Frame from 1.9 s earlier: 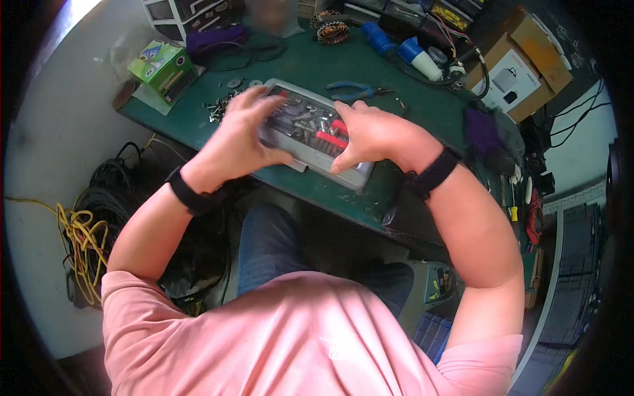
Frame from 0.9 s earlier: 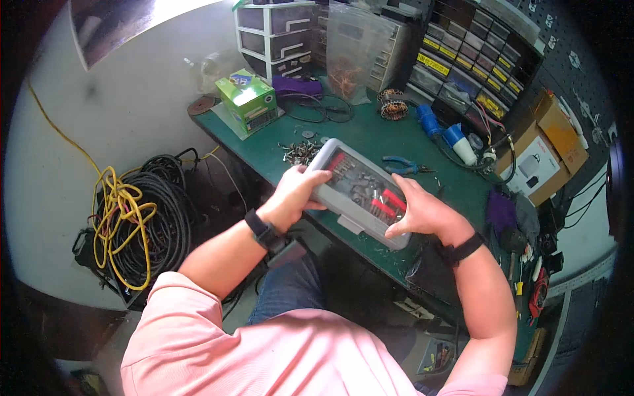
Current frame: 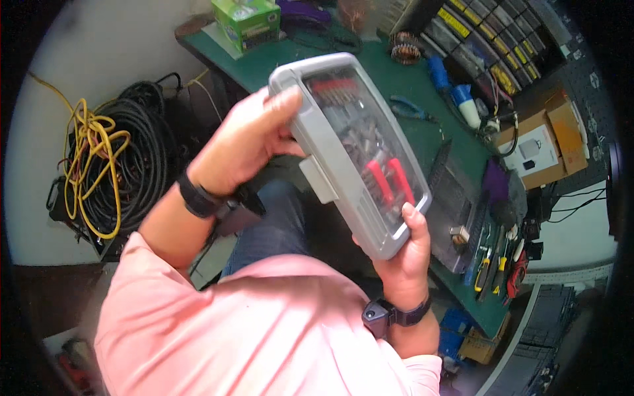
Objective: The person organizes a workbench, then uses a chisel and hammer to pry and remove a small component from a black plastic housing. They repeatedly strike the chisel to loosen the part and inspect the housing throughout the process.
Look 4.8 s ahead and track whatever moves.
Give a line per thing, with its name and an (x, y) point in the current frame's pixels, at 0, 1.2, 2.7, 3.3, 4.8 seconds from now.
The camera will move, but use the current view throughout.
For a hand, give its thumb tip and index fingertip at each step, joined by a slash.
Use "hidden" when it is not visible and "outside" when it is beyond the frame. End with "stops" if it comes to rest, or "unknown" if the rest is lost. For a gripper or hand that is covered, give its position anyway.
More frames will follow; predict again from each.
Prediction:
grey tool case with clear lid: (351, 153) (298, 104) (325, 96) outside outside
green cardboard box: (247, 20) (247, 20) (247, 20) (247, 20) (247, 33)
left hand: (291, 90)/(318, 96) (255, 151)/(327, 112) (210, 34)/(209, 40) (218, 25)/(222, 27) (223, 9)/(240, 8)
right hand: (407, 207)/(386, 182) (381, 193)/(347, 166) (376, 151)/(368, 136) outside/(317, 8) (297, 10)/(288, 16)

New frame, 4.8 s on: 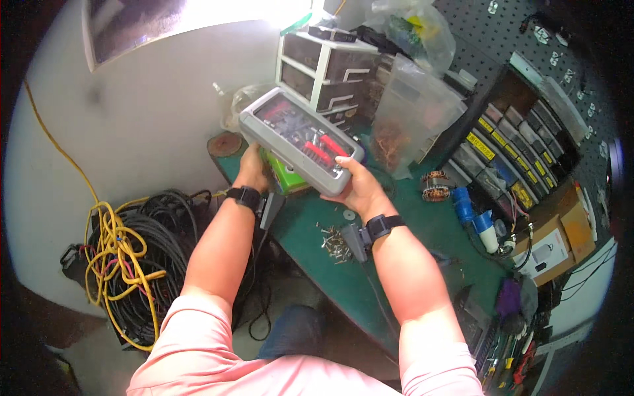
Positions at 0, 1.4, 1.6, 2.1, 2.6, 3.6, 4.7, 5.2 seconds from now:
grey tool case with clear lid: (300, 140) (297, 178) (289, 172) (292, 183) stops
green cardboard box: (285, 172) (188, 208) (191, 204) (252, 147) (283, 153) (277, 151) (277, 151) (274, 147)
flat clear plastic packet: (273, 180) (231, 245) (232, 242) (249, 183) (283, 185) (261, 179) (259, 164) (266, 159)
left hand: (261, 136)/(277, 135) (150, 216)/(172, 191) (151, 210)/(174, 185) (208, 143)/(238, 131) (248, 133)/(275, 131) (259, 184)/(261, 187) (305, 189)/(284, 182) (265, 164)/(265, 167)
right hand: (339, 159)/(327, 157) (327, 175)/(320, 176) (317, 171)/(311, 173) (401, 207)/(399, 195) (456, 261)/(452, 252) (418, 317)/(416, 308) (378, 331)/(376, 318) (298, 166)/(329, 126)

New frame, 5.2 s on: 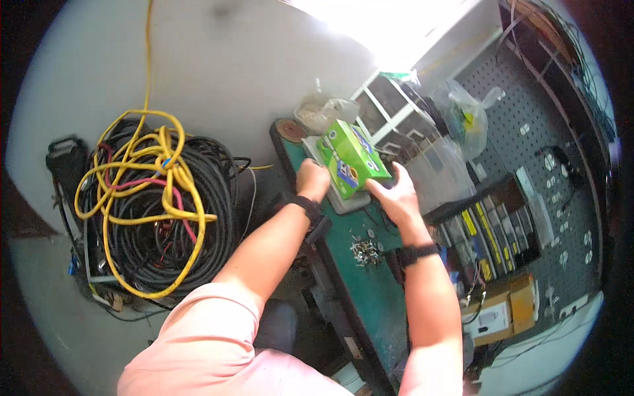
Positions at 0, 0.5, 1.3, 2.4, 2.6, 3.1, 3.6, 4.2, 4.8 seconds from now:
green cardboard box: (353, 158) (344, 159) (365, 153) (355, 157) stops
flat clear plastic packet: (323, 161) (320, 167) (332, 171) stops
left hand: (323, 165)/(317, 167) (314, 162)/(311, 162) (318, 159)/(319, 164) (449, 318)/(446, 318) (455, 340)/(450, 343) (456, 363)/(453, 366) (489, 299)/(484, 315) (502, 325)/(498, 322) (514, 322)/(514, 315)
right hand: (371, 182)/(396, 164) (351, 170)/(372, 152) (374, 166)/(394, 149) (480, 233)/(471, 234) (480, 265)/(474, 266) (484, 301)/(482, 300) (425, 371)/(429, 351) (444, 354)/(440, 344) (453, 363)/(450, 348)

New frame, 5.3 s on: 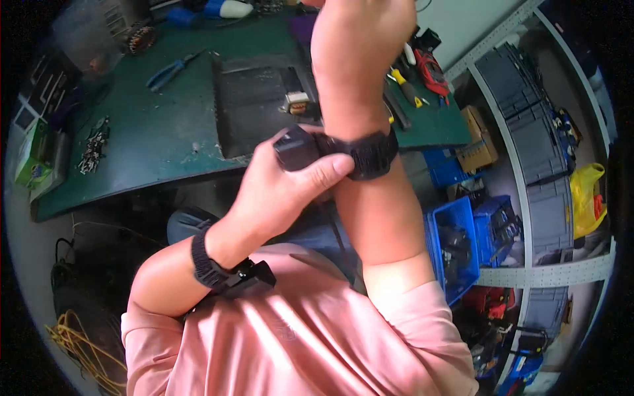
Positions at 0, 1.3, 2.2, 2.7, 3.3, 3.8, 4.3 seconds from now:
left hand: (357, 171)/(337, 147) (172, 204)/(169, 198) (247, 167)/(245, 120) (253, 163)/(250, 123) (252, 163)/(251, 120) (248, 164)/(247, 122) (247, 164)/(246, 125)
right hand: outside (428, 161)/(428, 157) (305, 108)/(302, 91) (301, 118)/(297, 102) (308, 112)/(301, 97) (385, 85)/(385, 74) (385, 117)/(391, 106)

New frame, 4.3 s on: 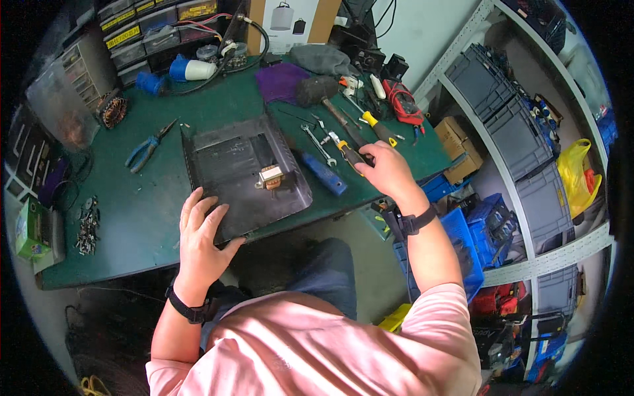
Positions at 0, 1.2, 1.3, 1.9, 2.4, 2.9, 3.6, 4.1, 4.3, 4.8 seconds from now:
black housing with small attached transformer: (245, 176) (243, 177) (242, 177) (246, 178) (243, 178) (240, 178) (245, 178) (247, 180) (247, 178) (201, 128)
right hand: (360, 167)/(364, 154) (292, 188)/(292, 176) (280, 180)/(280, 173) (275, 185)/(269, 168) (278, 184)/(272, 169) (277, 183)/(270, 171) (279, 187)/(270, 170) (303, 200)/(326, 201) (304, 182)/(318, 192) (272, 85)/(290, 108)

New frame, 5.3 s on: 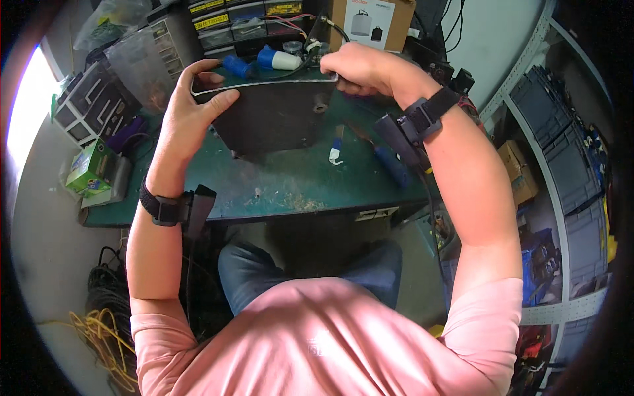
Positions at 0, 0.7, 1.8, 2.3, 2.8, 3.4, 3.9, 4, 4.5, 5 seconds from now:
black housing with small attached transformer: (269, 111) (264, 107) (262, 112) (259, 112) (261, 113) (278, 169) (305, 182) (307, 183) (303, 182) (306, 176)
blue-handled chisel: (381, 153) (381, 153) (381, 153) (381, 153) (381, 153) (370, 138) (414, 146) (424, 154) (408, 209) (397, 198)
small blue and white brush: (337, 146) (341, 153) hidden (342, 126) (379, 133) (388, 142) stops
left hand: (236, 91)/(218, 63) (244, 98)/(218, 82) (222, 95)/(206, 85) (217, 93)/(202, 84) (222, 95)/(205, 90) (256, 197)/(213, 164) (297, 235)/(285, 218) (299, 234)/(287, 218) (303, 240)/(288, 225) (314, 257)/(294, 223)
right hand: (319, 68)/(339, 79) (342, 148)/(349, 131) (324, 140)/(327, 134) (352, 137)/(352, 133) (389, 144)/(394, 139) (399, 162)/(403, 148) (444, 177)/(443, 162) (456, 189)/(455, 172) (442, 247)/(443, 223) (431, 238)/(434, 215)

